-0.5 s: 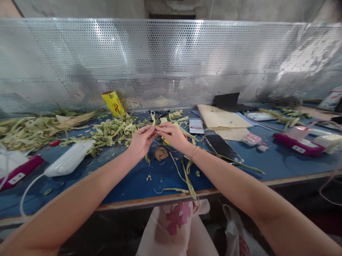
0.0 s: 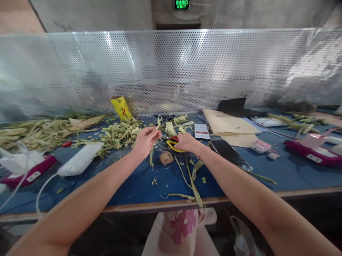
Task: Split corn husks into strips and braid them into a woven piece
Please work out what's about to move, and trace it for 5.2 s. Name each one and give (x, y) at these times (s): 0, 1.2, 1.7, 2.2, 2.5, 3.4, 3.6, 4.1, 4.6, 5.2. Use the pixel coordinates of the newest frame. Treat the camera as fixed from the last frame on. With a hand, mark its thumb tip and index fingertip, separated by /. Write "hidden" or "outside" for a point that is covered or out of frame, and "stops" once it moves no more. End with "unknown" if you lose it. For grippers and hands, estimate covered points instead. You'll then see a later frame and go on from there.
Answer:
yellow and red handled scissors: (173, 144) (169, 139) (169, 139) (169, 138) (170, 139) (167, 141) (168, 146) stops
braided corn husk piece: (157, 131) (144, 131) (145, 134) (145, 135) (145, 136) (149, 138) (157, 137) (158, 138) stops
left hand: (159, 129)/(157, 129) (144, 127)/(137, 127) (148, 130)/(140, 127) (149, 130)/(142, 126) (149, 130)/(143, 127) (157, 130)/(155, 127) (164, 137)/(161, 131) (165, 138)/(162, 133) stops
right hand: (176, 145)/(178, 143) (166, 142)/(173, 137) (167, 142)/(172, 136) (168, 142)/(171, 136) (170, 141)/(173, 138) (165, 138)/(164, 130) (163, 140)/(158, 132) (162, 142)/(160, 140) stops

